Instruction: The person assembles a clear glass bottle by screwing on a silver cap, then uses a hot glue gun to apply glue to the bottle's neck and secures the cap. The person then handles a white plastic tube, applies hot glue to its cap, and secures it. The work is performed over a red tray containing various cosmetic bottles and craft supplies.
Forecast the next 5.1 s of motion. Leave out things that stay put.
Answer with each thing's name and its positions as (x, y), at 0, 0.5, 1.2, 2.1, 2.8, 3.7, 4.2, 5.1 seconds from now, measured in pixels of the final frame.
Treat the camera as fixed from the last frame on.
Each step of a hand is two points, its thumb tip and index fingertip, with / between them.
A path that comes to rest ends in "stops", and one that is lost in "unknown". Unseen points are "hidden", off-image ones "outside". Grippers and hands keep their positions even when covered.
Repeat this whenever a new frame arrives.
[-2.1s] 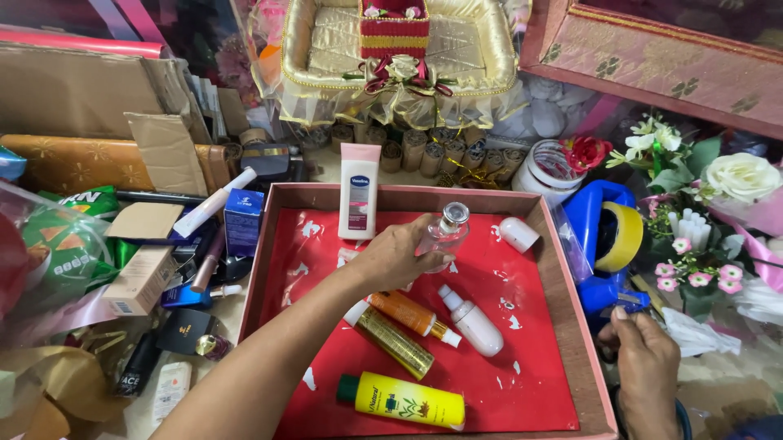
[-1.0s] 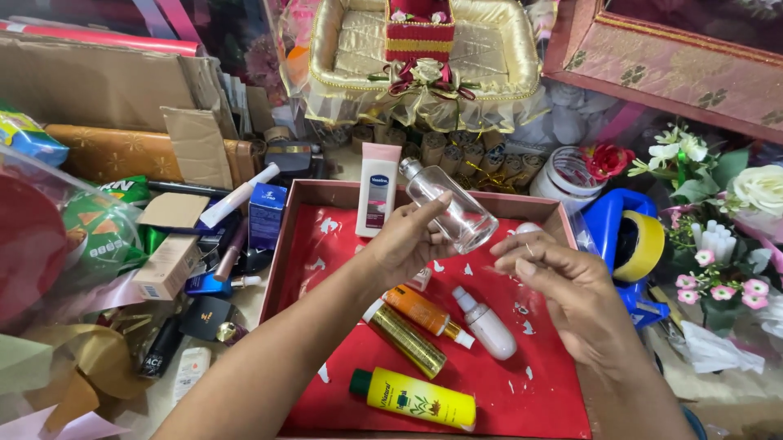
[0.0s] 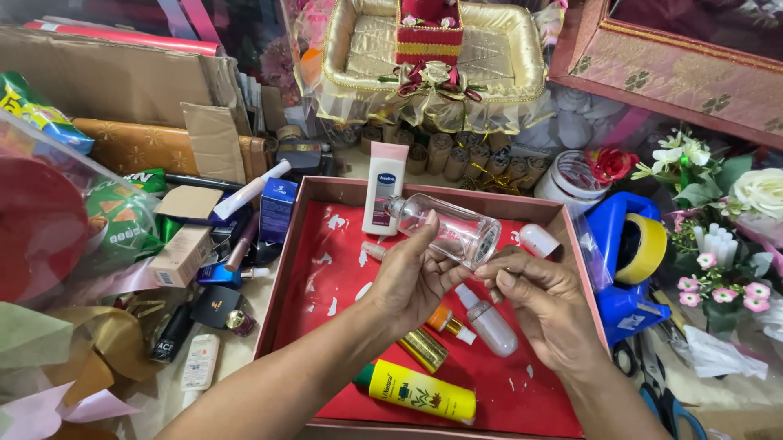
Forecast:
first strip of clear tape: (487, 270) (483, 267) (480, 279) (474, 275) (474, 275) (474, 271) (503, 262) (463, 272)
left hand: (437, 214)/(458, 247) (436, 218)/(461, 251) (432, 215)/(453, 249) (435, 219)/(457, 251) (437, 217)/(460, 247) (431, 217)/(456, 252) (430, 220)/(459, 251) (420, 213)/(446, 243)
right hand: (497, 278)/(482, 270) (495, 271)/(483, 261) (500, 285)/(484, 275) (492, 284)/(481, 268) (493, 286)/(481, 270) (491, 291)/(481, 267) (513, 282)/(510, 257) (489, 290)/(477, 265)

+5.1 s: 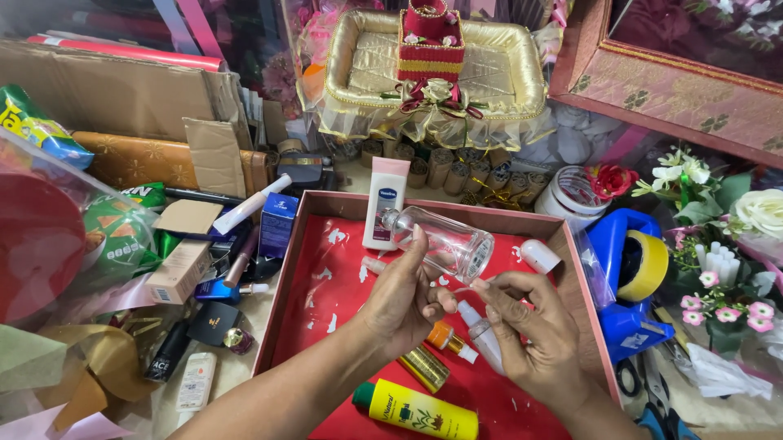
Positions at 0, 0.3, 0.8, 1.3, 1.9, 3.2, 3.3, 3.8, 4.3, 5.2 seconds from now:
clear glass bottle with silver cap: (442, 242) (440, 241) (439, 241) (439, 241) (440, 245) (447, 248) (447, 248) (448, 249) (459, 259) (463, 265)
first strip of clear tape: (465, 288) (462, 289) (461, 287) (466, 285) (470, 283) (489, 292) (489, 293) (492, 295) (504, 291) (499, 304)
left hand: (421, 228)/(448, 258) (419, 227)/(444, 252) (420, 226)/(444, 254) (421, 227)/(445, 255) (424, 231)/(447, 260) (432, 236)/(456, 268) (432, 237)/(451, 268) (436, 239)/(451, 269) (450, 250)/(466, 284) (457, 254)/(470, 289)
right hand: (491, 308)/(480, 282) (487, 306)/(478, 281) (489, 306)/(476, 281) (490, 307)/(475, 280) (492, 303)/(479, 277) (508, 303)/(512, 292) (512, 301)/(512, 292) (518, 295)/(514, 289) (519, 282)/(519, 278) (517, 280)/(495, 294)

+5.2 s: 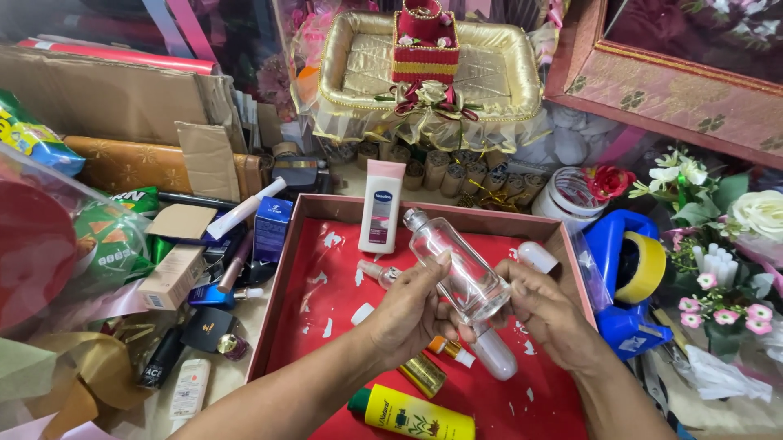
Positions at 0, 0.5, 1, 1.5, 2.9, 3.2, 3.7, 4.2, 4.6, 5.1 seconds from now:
clear glass bottle with silver cap: (458, 268) (438, 251) (427, 243) (426, 244) (460, 257) (470, 277) (452, 290) (455, 297) stops
left hand: (451, 257)/(465, 292) (446, 249)/(445, 260) (433, 242)/(436, 245) (431, 243)/(432, 238) (462, 265)/(417, 223) (460, 312)/(475, 232) (447, 296)/(464, 266) (445, 305)/(469, 272) stops
right hand: (512, 283)/(490, 297) (500, 276)/(500, 299) (486, 284)/(482, 299) (455, 305)/(462, 312) (487, 279)/(486, 255) (493, 281)/(480, 266) (644, 286)/(640, 282) (647, 300)/(635, 313) (658, 308)/(651, 319) (663, 335)/(656, 347)

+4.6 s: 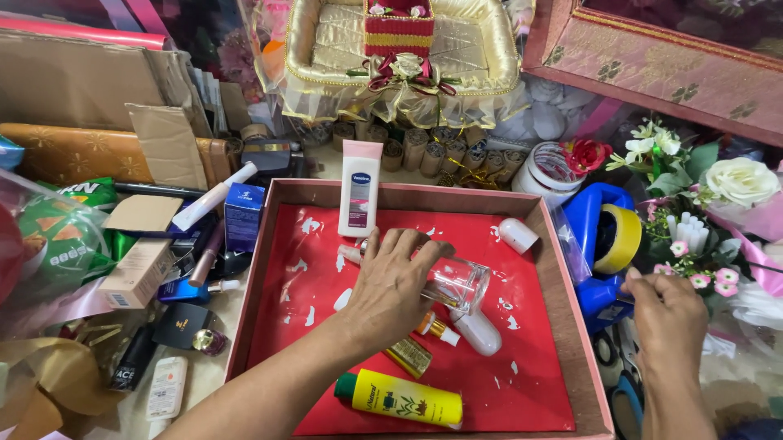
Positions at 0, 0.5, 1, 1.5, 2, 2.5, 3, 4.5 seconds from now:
clear glass bottle with silver cap: (436, 275) (440, 278) (438, 279) (438, 279) (439, 271) (433, 254) stops
second strip of clear tape: hidden (631, 299) (629, 301) (628, 301) (623, 306) (473, 279) (463, 266) (462, 277)
left hand: (428, 285)/(446, 250) (427, 290)/(449, 254) (428, 289)/(449, 255) (430, 289)/(448, 253) (436, 284)/(449, 249) (423, 269)/(438, 230) (422, 272)/(438, 230) (447, 276)/(428, 253)
right hand: (633, 277)/(626, 288) (637, 303)/(630, 315) (622, 309)/(618, 320) (621, 311)/(613, 327) (626, 314)/(618, 328) (496, 298)/(463, 283) (485, 275)/(456, 263) (476, 293)/(458, 262)

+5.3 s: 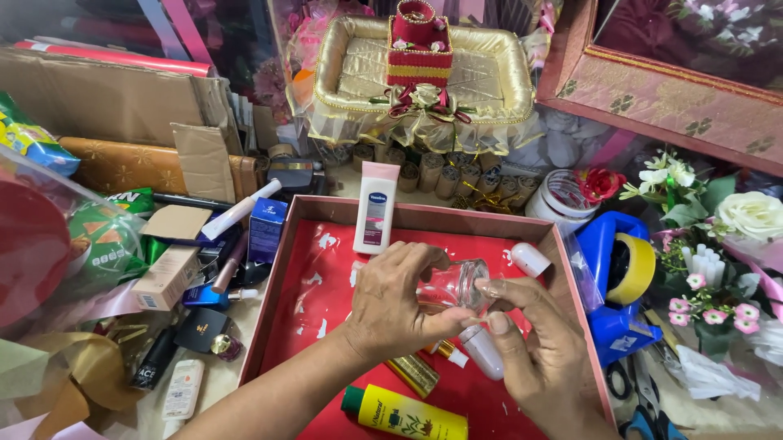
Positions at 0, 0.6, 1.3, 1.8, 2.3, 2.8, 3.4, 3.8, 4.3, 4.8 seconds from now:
clear glass bottle with silver cap: (438, 286) (436, 287) (437, 287) (444, 301) (439, 301) (462, 264) (438, 242) (436, 227) (425, 247) (444, 248)
left hand: (473, 322)/(441, 270) (483, 323)/(443, 271) (483, 322)/(440, 273) (488, 342)/(457, 285) (486, 352)/(460, 270) (385, 219)/(384, 186) (429, 234)/(420, 215) (461, 225)/(430, 211) (437, 250)/(432, 219) (443, 262)/(454, 230)
right hand: (496, 316)/(486, 286) (489, 307)/(487, 298) (482, 298)/(494, 281) (505, 272)/(485, 272) (484, 276)/(454, 268) (494, 257)/(474, 227) (436, 288)/(425, 254) (435, 266)/(450, 235) (460, 298)/(453, 254) outside

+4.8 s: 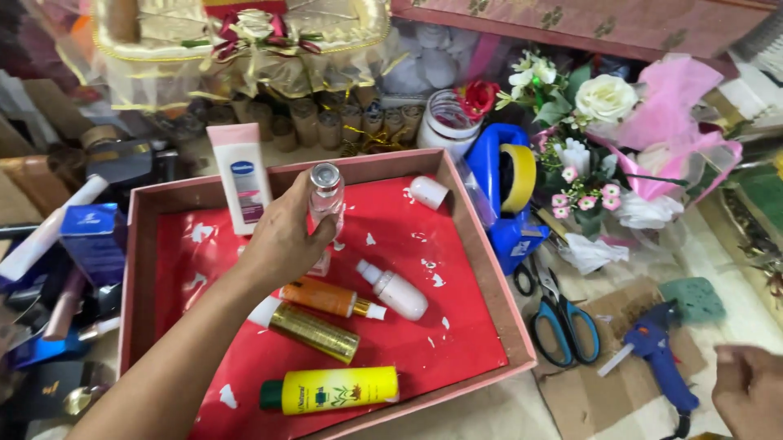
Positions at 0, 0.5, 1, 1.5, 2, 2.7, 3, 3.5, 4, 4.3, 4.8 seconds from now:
clear glass bottle with silver cap: (327, 204) (326, 206) (325, 209) (324, 208) (309, 199) (337, 205) (343, 217) (349, 222) stops
blue hot glue gun: (656, 346) (661, 338) (753, 300) (714, 296) (622, 272) (581, 275) (521, 284) (483, 305) (480, 303) (494, 291) (502, 279)
left hand: (328, 219)/(332, 181) (328, 220)/(328, 179) (329, 223)/(328, 187) (329, 223)/(331, 185) (322, 215)/(306, 171) (306, 180)/(313, 199) (310, 195)/(326, 208) (314, 196)/(326, 202) (313, 195)/(326, 203) (316, 198)/(328, 207) (317, 197)/(330, 208)
right hand: (724, 352)/(719, 348) (659, 368)/(684, 355) (737, 344)/(709, 314) (694, 340)/(658, 307) (617, 288)/(591, 279) (567, 292)/(563, 269) (515, 303)/(513, 287) (482, 319)/(483, 301) (482, 318)/(486, 299) (492, 309)/(494, 283) (505, 301)/(505, 313)

